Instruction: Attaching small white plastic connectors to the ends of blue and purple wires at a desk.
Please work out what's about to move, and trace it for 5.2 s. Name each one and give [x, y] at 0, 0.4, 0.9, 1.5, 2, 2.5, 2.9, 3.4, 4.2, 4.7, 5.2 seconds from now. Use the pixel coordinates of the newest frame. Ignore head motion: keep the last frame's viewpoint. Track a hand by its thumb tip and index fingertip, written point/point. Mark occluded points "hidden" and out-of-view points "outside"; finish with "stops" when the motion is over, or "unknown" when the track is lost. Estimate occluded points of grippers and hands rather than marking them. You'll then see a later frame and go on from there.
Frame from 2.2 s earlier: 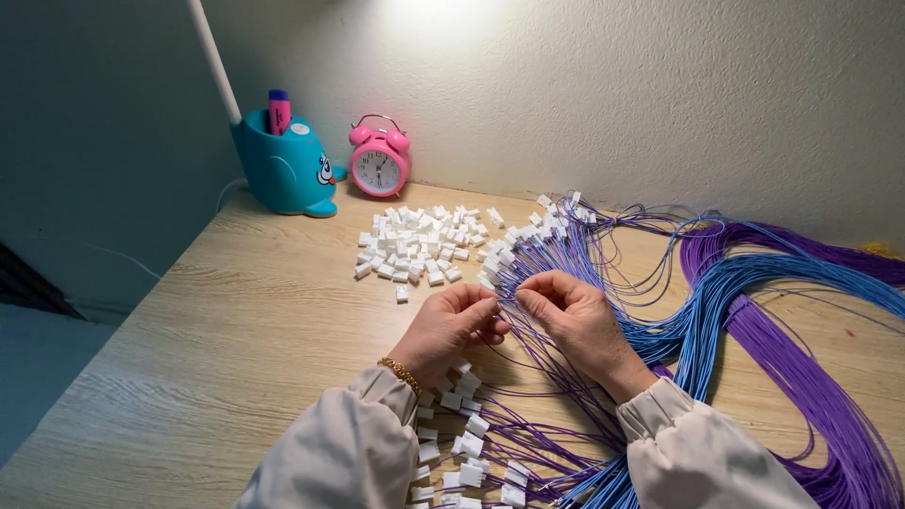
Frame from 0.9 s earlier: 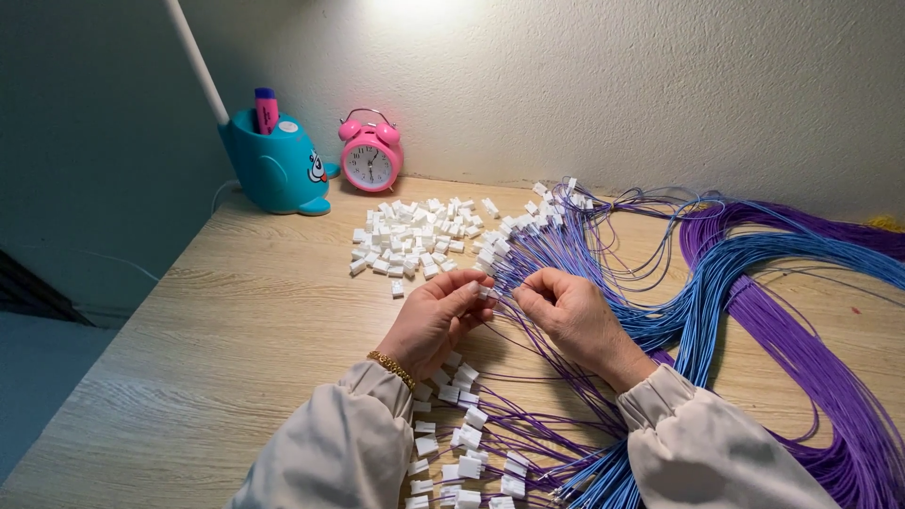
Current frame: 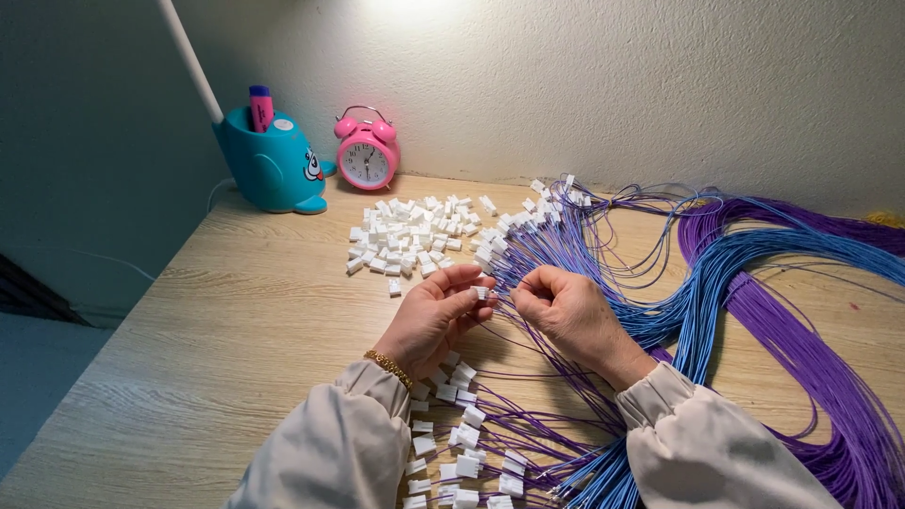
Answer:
small white connector on purple wire: hidden hidden hidden hidden hidden hidden hidden hidden hidden [484, 308] [478, 285]
right hand: [515, 299]/[519, 304] [512, 301]/[517, 303] [509, 300]/[516, 301] [510, 301]/[515, 307] [511, 299]/[519, 307] [514, 300]/[521, 307] [512, 300]/[521, 308] [510, 294]/[508, 296] [507, 302]/[500, 306] [515, 279]/[508, 283] [511, 288]/[510, 292]

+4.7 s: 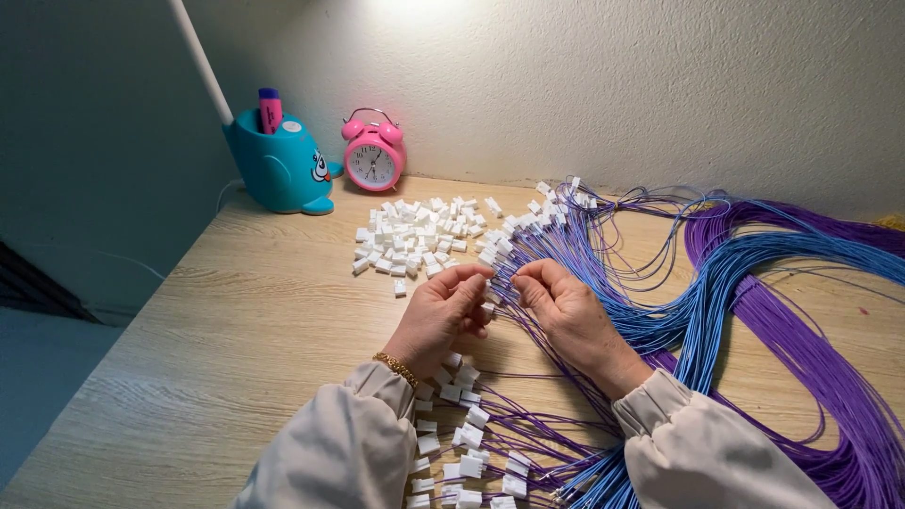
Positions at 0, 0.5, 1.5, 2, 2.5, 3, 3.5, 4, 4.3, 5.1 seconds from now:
small white connector on purple wire: [489, 308] [483, 285] [495, 295] [480, 285] hidden hidden hidden hidden hidden hidden
small white connector on purple wire: hidden hidden hidden hidden [466, 326] hidden hidden hidden hidden [489, 296]
left hand: [486, 274]/[494, 272] [480, 292]/[484, 272] [495, 300]/[501, 278] [482, 288]/[480, 262] [479, 275]/[492, 275] [498, 294]/[496, 285] [502, 302]/[499, 290] [498, 295]/[498, 283] [494, 290]/[495, 290] [483, 293]/[495, 281]
right hand: [520, 280]/[513, 283] [516, 289]/[515, 292] [512, 298]/[513, 304] [520, 370]/[517, 363] [521, 347]/[541, 350] [580, 405]/[587, 402] [610, 457]/[626, 448] [539, 290]/[537, 299] [519, 303]/[514, 302] [524, 301]/[525, 297]

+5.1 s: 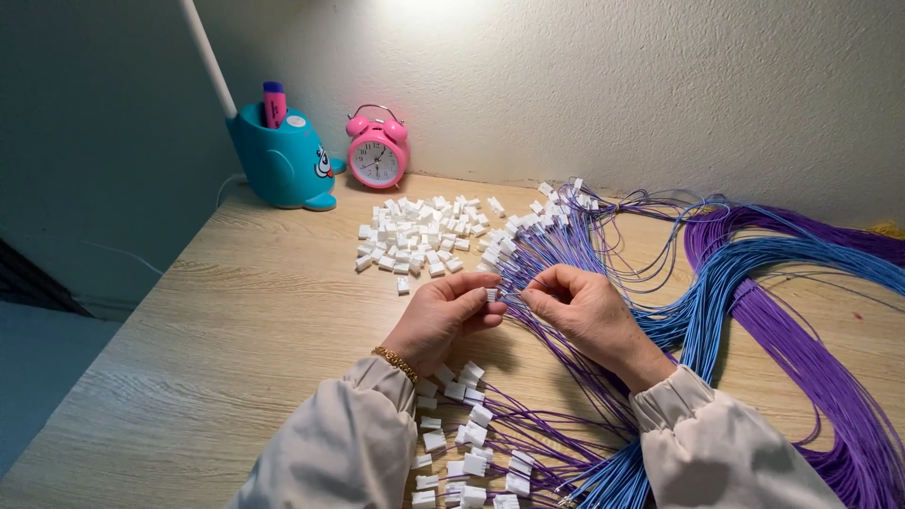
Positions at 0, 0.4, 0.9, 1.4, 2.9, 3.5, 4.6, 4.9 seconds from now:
left hand: [485, 291]/[497, 279] [485, 292]/[498, 280] [489, 293]/[501, 283] [492, 293]/[499, 283] [496, 298]/[499, 290] [491, 292]/[490, 274] [491, 405]/[488, 357] [498, 388]/[487, 371]
right hand: [526, 299]/[527, 295] [525, 297]/[528, 294] [518, 301]/[521, 299] [517, 302]/[522, 299] [512, 306]/[517, 304] [504, 383]/[509, 385] [522, 367]/[528, 377] [514, 387]/[517, 390]

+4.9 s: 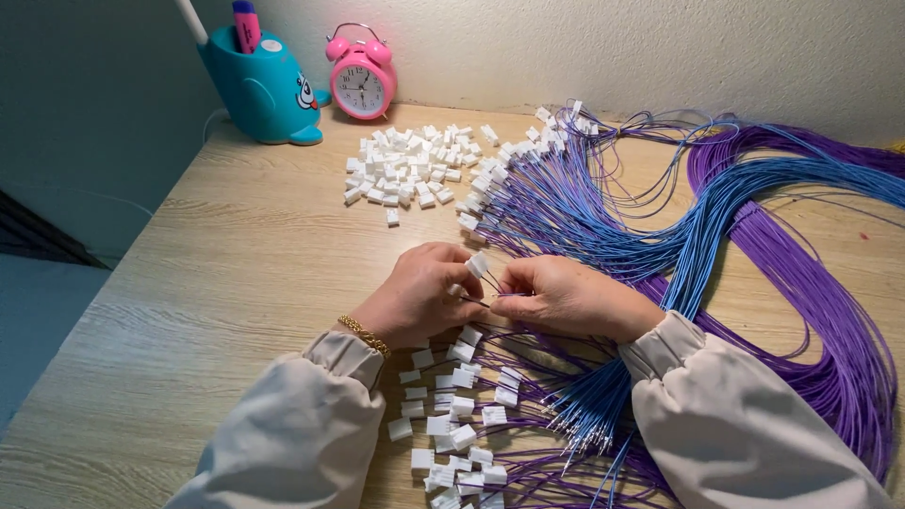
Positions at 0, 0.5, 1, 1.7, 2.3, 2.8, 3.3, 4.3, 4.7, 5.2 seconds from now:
small white connector on purple wire: hidden hidden hidden [428, 252] [424, 251] [418, 257] [418, 257] [438, 233] [453, 235] [472, 237]
bunch of purple wires with white connectors: [478, 266] [503, 233] [506, 228] [478, 267] [469, 280] [499, 237] [503, 233] hidden hidden hidden
single blue wire: hidden hidden hidden hidden hidden hidden hidden [510, 270] [538, 235] [515, 237]
left hand: [485, 312]/[475, 296] [493, 313]/[496, 279] [476, 284]/[475, 265] [464, 263]/[462, 254] [458, 257]/[455, 253] [451, 266]/[446, 260] [440, 261]/[452, 258] [459, 239]/[458, 216] [498, 252]/[501, 241] [490, 246]/[493, 228]
right hand: [498, 307]/[502, 311] [518, 278]/[518, 285] [518, 260]/[524, 281] [520, 268]/[503, 279] [544, 329]/[558, 330] [573, 307]/[581, 318] [558, 296]/[553, 302] [522, 276]/[517, 290] [552, 221]/[537, 230] [527, 236]/[519, 238]

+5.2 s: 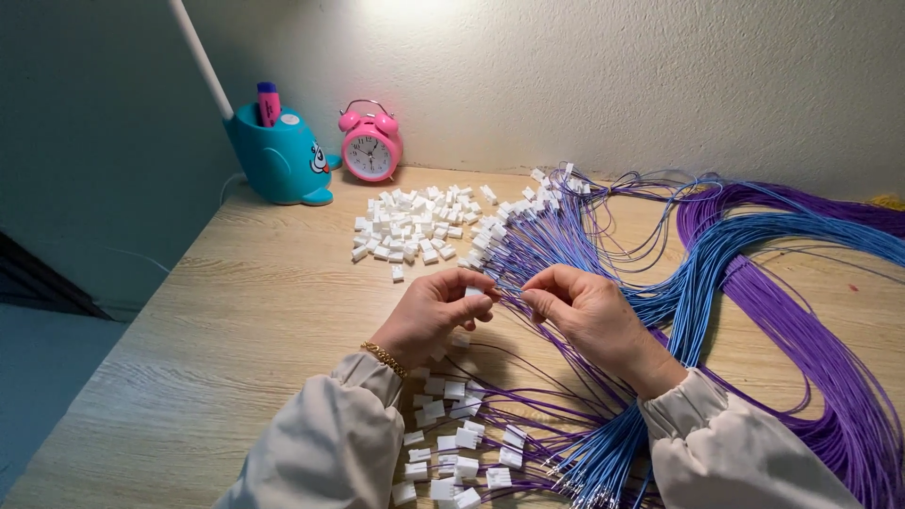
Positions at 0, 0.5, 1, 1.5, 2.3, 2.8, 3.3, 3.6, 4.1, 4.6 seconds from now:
small white connector on purple wire: [474, 293] [472, 288] [476, 287] [489, 290] [492, 291] [496, 292] [499, 291] [499, 290] [511, 293] [510, 295]
left hand: [491, 302]/[494, 284] [473, 262]/[488, 281] [476, 263]/[486, 274] [483, 272]/[502, 275] [489, 274]/[503, 278] [496, 278]/[505, 280] [499, 284]/[511, 279] [496, 283]/[506, 278] [502, 294]/[506, 278] [506, 294]/[509, 282]
right hand: [527, 293]/[519, 295] [520, 292]/[520, 293] [522, 290]/[522, 296] [526, 290]/[529, 302] [526, 294]/[530, 303] [523, 297]/[527, 305] [527, 295]/[530, 304] [522, 296]/[524, 301] [524, 294]/[530, 303] [531, 296]/[534, 307]

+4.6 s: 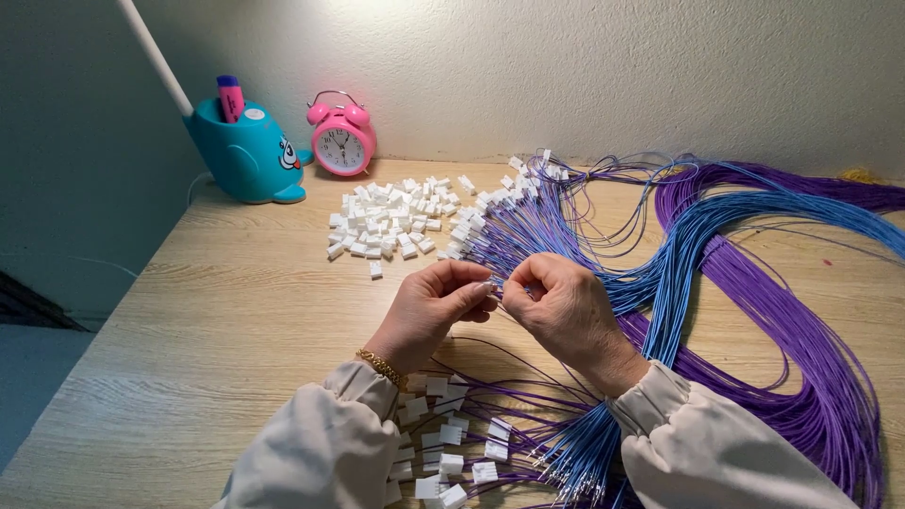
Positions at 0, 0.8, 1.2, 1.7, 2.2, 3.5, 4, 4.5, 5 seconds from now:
small bunch of blue wires: hidden hidden hidden hidden [624, 380] [591, 342] [552, 349] [592, 275] [502, 275]
left hand: [487, 286]/[490, 274] [487, 288]/[491, 276] [485, 284]/[484, 257] [458, 343]/[456, 331] [463, 327]/[464, 314] [464, 326]/[466, 311] [475, 322]/[479, 308] [480, 317]/[486, 305] [484, 291]/[481, 280]
right hand: [511, 287]/[515, 298] [505, 288]/[510, 298] [503, 278]/[503, 282] [565, 408]/[566, 402] [624, 365]/[625, 362] [615, 334]/[610, 341] [552, 363]/[547, 360] [579, 295]/[577, 308] [502, 292]/[502, 293]

